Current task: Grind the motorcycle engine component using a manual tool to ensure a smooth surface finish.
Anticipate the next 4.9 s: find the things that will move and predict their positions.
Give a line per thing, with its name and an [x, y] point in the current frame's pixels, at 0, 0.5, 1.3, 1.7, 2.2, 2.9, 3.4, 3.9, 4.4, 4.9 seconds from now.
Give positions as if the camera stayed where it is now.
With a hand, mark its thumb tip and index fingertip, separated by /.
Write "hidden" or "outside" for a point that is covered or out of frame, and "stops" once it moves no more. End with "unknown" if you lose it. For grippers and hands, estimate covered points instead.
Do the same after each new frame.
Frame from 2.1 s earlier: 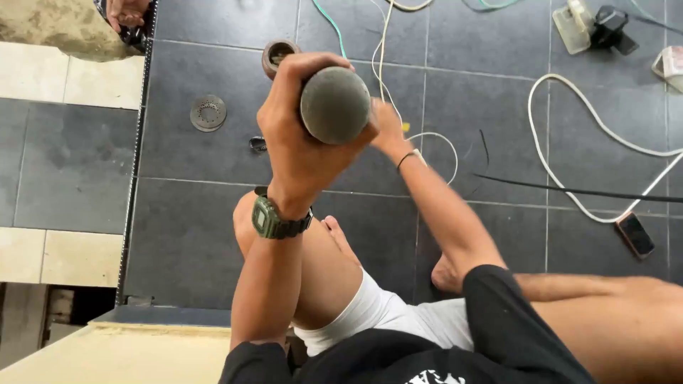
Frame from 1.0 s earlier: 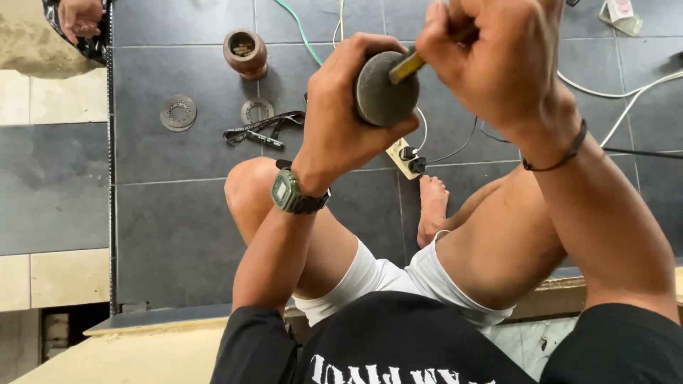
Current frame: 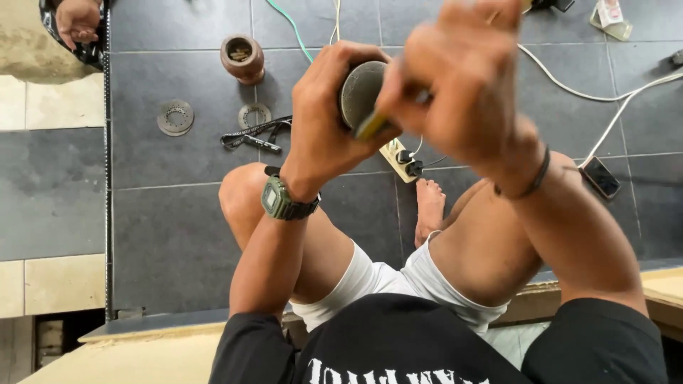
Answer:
grey round-headed component: [368, 96] [378, 105] [405, 95] [394, 99] [385, 104] [377, 108] [378, 114] [390, 113] [394, 120] [396, 125]
yellow-handled brush: [432, 66] [449, 45] [493, 47] [469, 65] [453, 66] [456, 77] [466, 82] [495, 78] [498, 63] [508, 56]
left hand: [411, 110]/[384, 68] [414, 123]/[389, 76] [400, 64]/[411, 57] [415, 105]/[407, 67] [413, 118]/[397, 74] [418, 123]/[394, 79] [419, 122]/[395, 89] [431, 134]/[409, 84] [431, 136]/[409, 90] [419, 124]/[409, 93]
right hand: [396, 54]/[434, 88] [429, 20]/[465, 66] [468, 39]/[485, 76] [431, 55]/[450, 86] [418, 48]/[450, 87] [408, 67]/[433, 101] [405, 76]/[441, 119] [424, 79]/[425, 111] [440, 51]/[459, 86] [455, 36]/[477, 83]

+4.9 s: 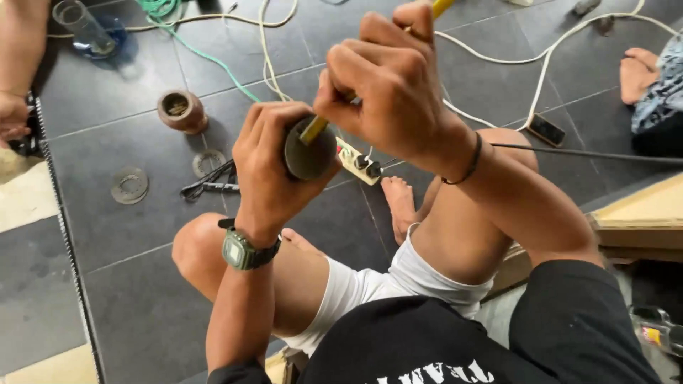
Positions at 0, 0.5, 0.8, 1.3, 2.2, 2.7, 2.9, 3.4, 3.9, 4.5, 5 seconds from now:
grey round-headed component: [311, 148] [336, 144] [340, 132] [339, 138] [328, 138] [334, 133] [336, 129] [327, 132] [329, 135] stops
yellow-handled brush: [379, 66] [410, 78] [421, 64] [429, 58] [407, 96] [413, 90] [428, 65] [417, 66] [411, 83] [426, 61] [423, 61]
left hand: [333, 141]/[310, 118] [374, 146]/[345, 114] [376, 135]/[349, 102] [368, 142]/[350, 107] [378, 150]/[346, 107] [374, 149]/[350, 109] [367, 142]/[346, 102] [355, 145]/[339, 106] [368, 148]/[342, 109] [365, 144]/[348, 109] [366, 152]/[344, 110]
right hand: [330, 60]/[362, 96] [351, 81]/[369, 108] [372, 56]/[387, 85] [370, 48]/[391, 75] [346, 106]/[373, 128] [357, 100]/[374, 134] [376, 60]/[408, 97] [358, 65]/[388, 97] [361, 86]/[366, 128] [374, 59]/[404, 94] [371, 59]/[399, 93]

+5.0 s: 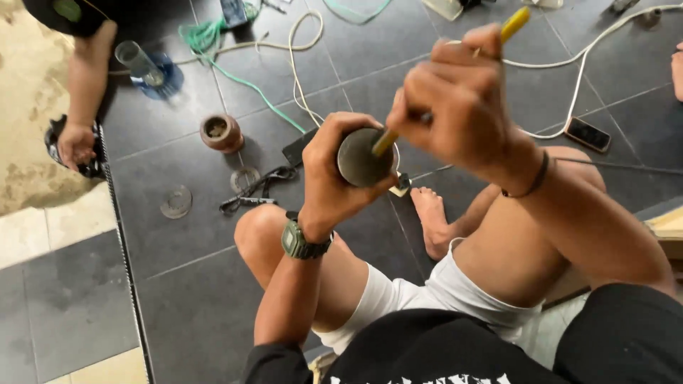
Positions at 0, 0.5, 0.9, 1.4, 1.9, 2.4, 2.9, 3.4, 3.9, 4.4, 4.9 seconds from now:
grey round-headed component: [365, 157] [366, 155] [356, 157] [358, 156] [363, 159] [387, 150] [447, 135] [481, 139] [440, 149] [430, 155] [454, 192]
yellow-handled brush: [450, 82] [446, 86] [419, 121] [420, 115] [429, 116] [460, 111] [543, 115] [584, 108] [519, 142] [506, 158] outside
left hand: [396, 169]/[374, 131] [401, 167]/[374, 130] [386, 161]/[370, 131] [391, 173]/[377, 130] [401, 168]/[379, 131] [430, 164]/[406, 123] [495, 152]/[476, 112] [516, 173]/[515, 125] [472, 175]/[468, 132] [458, 182]/[457, 141] [482, 221]/[488, 185]
right hand: [400, 84]/[428, 113] [387, 91]/[412, 114] [362, 129]/[382, 160] [363, 132]/[391, 162] [374, 131]/[394, 164] [403, 117]/[425, 152] [480, 106]/[492, 141] [605, 88]/[572, 100] [512, 142]/[514, 121] [473, 174]/[475, 158] outside

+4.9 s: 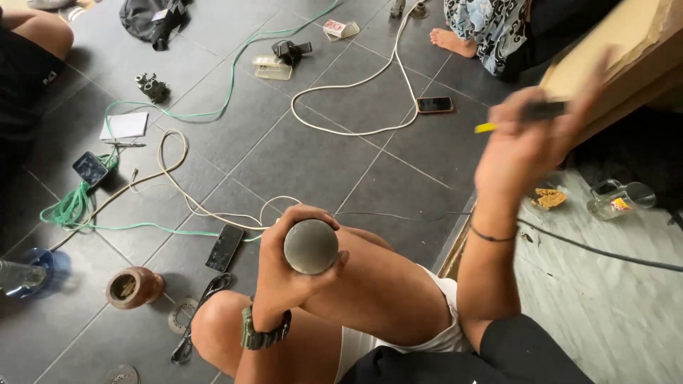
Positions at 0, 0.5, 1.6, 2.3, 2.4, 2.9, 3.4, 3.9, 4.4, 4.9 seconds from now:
grey round-headed component: [311, 246] [324, 244] [331, 252] [329, 249] [330, 253] [331, 253] [325, 244] [327, 242] [293, 223] [279, 190]
yellow-handled brush: [520, 118] [414, 193] [370, 183] [379, 186] [378, 192] [373, 210] [369, 199] [364, 186] [361, 152] [349, 149]
left hand: [347, 254]/[331, 225] [346, 260]/[343, 229] [361, 270]/[342, 227] [353, 262]/[342, 225] [358, 268]/[347, 229] [360, 276]/[344, 230] [343, 248]/[337, 220] [350, 259]/[339, 218] [329, 222]/[299, 202] [309, 193]/[266, 168]
right hand: [532, 109]/[608, 56] [389, 191]/[390, 185] [333, 197]/[367, 201] [334, 217]/[370, 215] [335, 222]/[373, 218] [335, 230]/[368, 235] [333, 226]/[363, 229] [318, 217]/[353, 221] [345, 139]/[389, 154] [356, 148]/[355, 148]

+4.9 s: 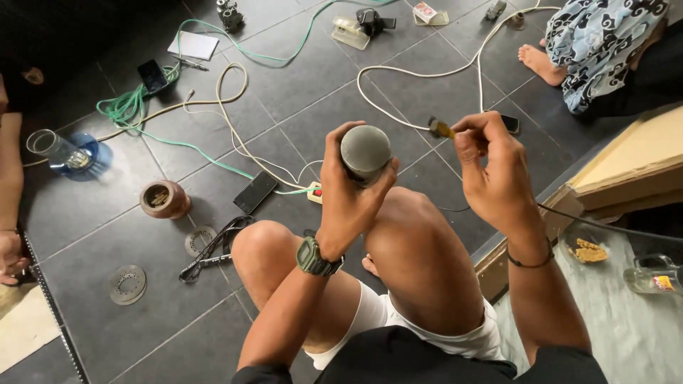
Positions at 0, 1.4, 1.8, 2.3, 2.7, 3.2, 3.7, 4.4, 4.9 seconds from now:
grey round-headed component: [365, 150] [271, 150] [254, 162] [277, 152] [305, 134] [340, 111] [350, 110] [342, 107] [314, 129]
yellow-handled brush: [450, 131] [312, 88] [268, 71] [285, 66] [329, 85] [394, 60] [410, 47] [394, 65] [361, 67]
left hand: [394, 162]/[361, 124] [304, 136]/[264, 128] [275, 160]/[238, 140] [298, 153]/[262, 128] [315, 128]/[300, 121] [362, 108]/[343, 86] [372, 105]/[351, 84] [360, 99]/[339, 81] [332, 122]/[306, 104]
right hand: [460, 132]/[455, 132] [278, 123]/[300, 136] [231, 103]/[265, 104] [246, 94]/[281, 99] [284, 122]/[311, 120] [351, 85]/[371, 91] [365, 58]/[385, 74] [352, 90]/[370, 106] [320, 93]/[346, 107]

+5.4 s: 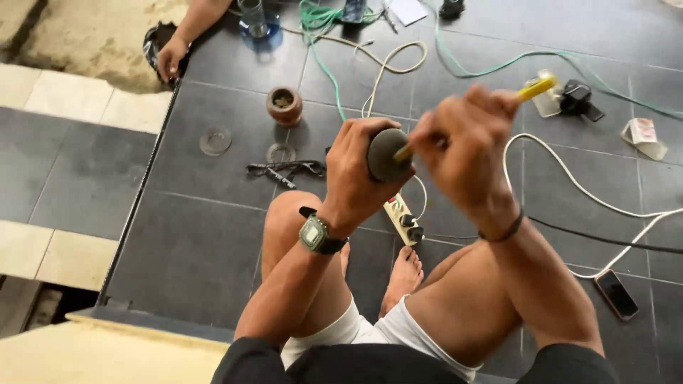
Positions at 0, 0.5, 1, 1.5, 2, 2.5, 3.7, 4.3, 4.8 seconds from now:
grey round-headed component: [390, 155] [363, 156] [365, 158] [378, 164] [388, 169] [433, 164] [447, 175] [414, 171] [385, 172]
yellow-handled brush: [475, 118] [445, 105] [442, 103] [453, 108] [471, 134] [528, 167] [521, 188] [517, 150] [472, 141]
left hand: [407, 157]/[394, 128] [384, 154]/[367, 129] [389, 155]/[367, 131] [402, 163]/[380, 136] [421, 166]/[399, 142] [465, 173]/[449, 143] [473, 179]/[462, 150] [444, 175]/[421, 144] [414, 175]/[388, 144]
right hand: [425, 113]/[443, 142] [397, 101]/[418, 128] [396, 96]/[415, 127] [406, 101]/[426, 134] [420, 124]/[427, 147] [490, 149]/[484, 166] [462, 175]/[475, 207] [473, 136]/[490, 177] [432, 128]/[451, 167]

